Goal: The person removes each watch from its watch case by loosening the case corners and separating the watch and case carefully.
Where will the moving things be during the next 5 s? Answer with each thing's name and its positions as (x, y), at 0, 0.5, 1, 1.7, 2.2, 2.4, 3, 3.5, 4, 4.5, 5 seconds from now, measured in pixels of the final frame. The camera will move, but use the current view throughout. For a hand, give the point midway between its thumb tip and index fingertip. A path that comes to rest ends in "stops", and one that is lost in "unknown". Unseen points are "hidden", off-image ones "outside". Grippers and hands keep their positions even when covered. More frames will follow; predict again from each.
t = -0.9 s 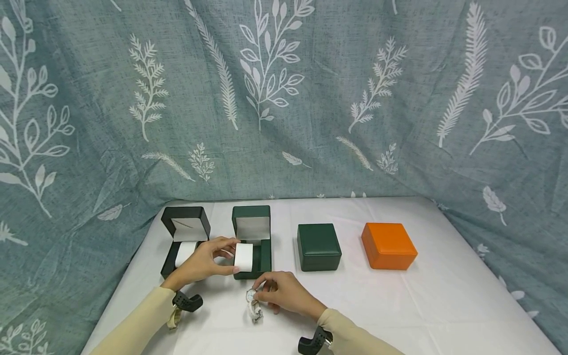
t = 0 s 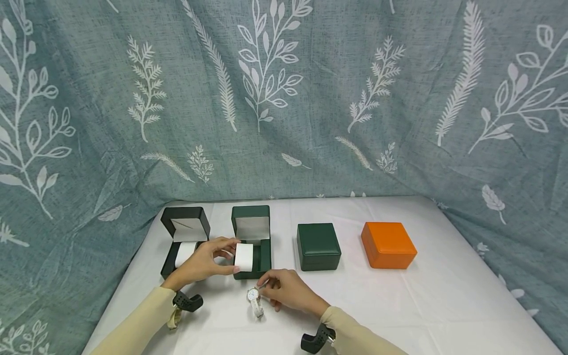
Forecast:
white watch cushion: (244, 257) (246, 259) (246, 260) (245, 257) (247, 255) (247, 254) (256, 251) stops
left hand: (248, 251) (249, 253) (249, 253) (249, 252) (250, 251) (251, 249) (258, 247) (259, 246) (259, 247) stops
right hand: (266, 286) (271, 273) (272, 258) (271, 251) stops

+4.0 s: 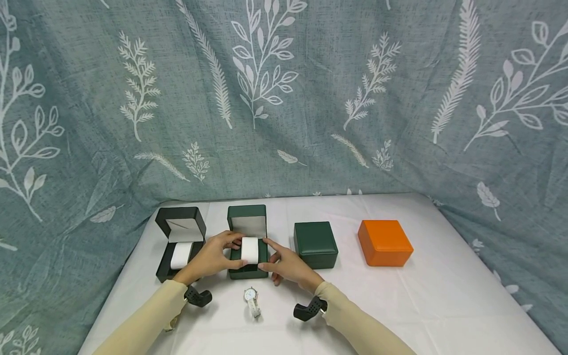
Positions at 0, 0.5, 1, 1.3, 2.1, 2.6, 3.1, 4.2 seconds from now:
left hand: (255, 245) (257, 247) (256, 249) (257, 249) (256, 250) (257, 246) (267, 246) (296, 242)
right hand: (268, 249) (268, 249) (268, 248) (268, 249) (268, 249) (270, 253) (278, 253) (304, 244)

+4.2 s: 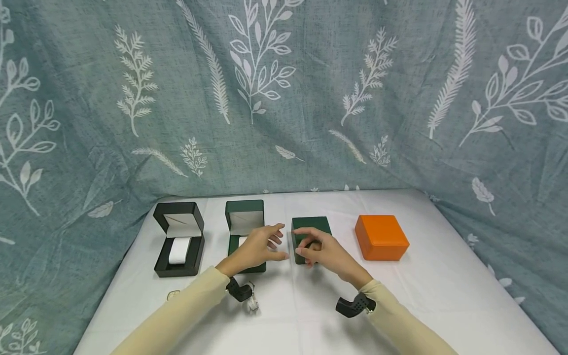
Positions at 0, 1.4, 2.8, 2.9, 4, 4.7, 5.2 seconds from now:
left hand: (294, 237) (305, 236) (308, 242) (308, 242) (305, 239) stops
right hand: (301, 239) (327, 233) (328, 234) (328, 234) (328, 222) (329, 215) (332, 208)

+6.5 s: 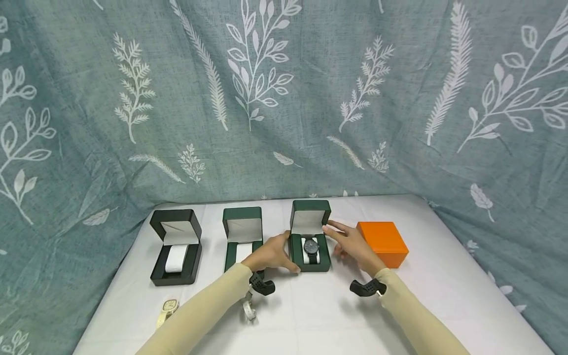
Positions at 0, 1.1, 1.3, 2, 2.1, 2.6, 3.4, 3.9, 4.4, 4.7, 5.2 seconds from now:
right hand: (330, 223) (328, 244) stops

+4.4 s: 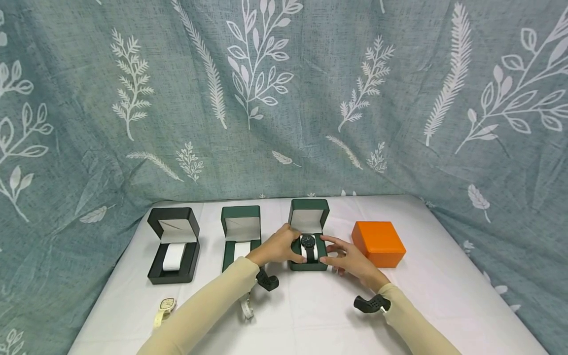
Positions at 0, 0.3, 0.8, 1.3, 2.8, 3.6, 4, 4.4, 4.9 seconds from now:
right hand: (326, 245) (326, 245) (325, 246) (325, 245) (327, 240) (318, 238) (315, 239) stops

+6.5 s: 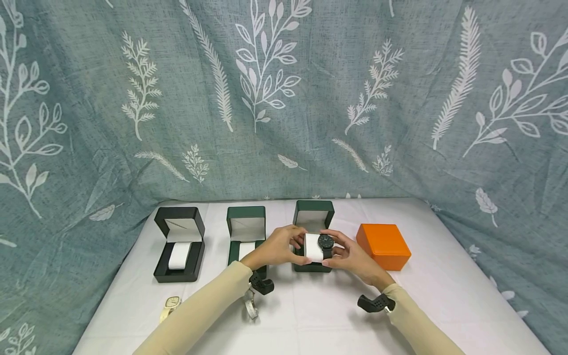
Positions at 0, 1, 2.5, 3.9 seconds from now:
black watch: (326, 245) (329, 254) (324, 277) (320, 295)
right hand: (328, 244) (329, 252) (325, 272) (325, 283)

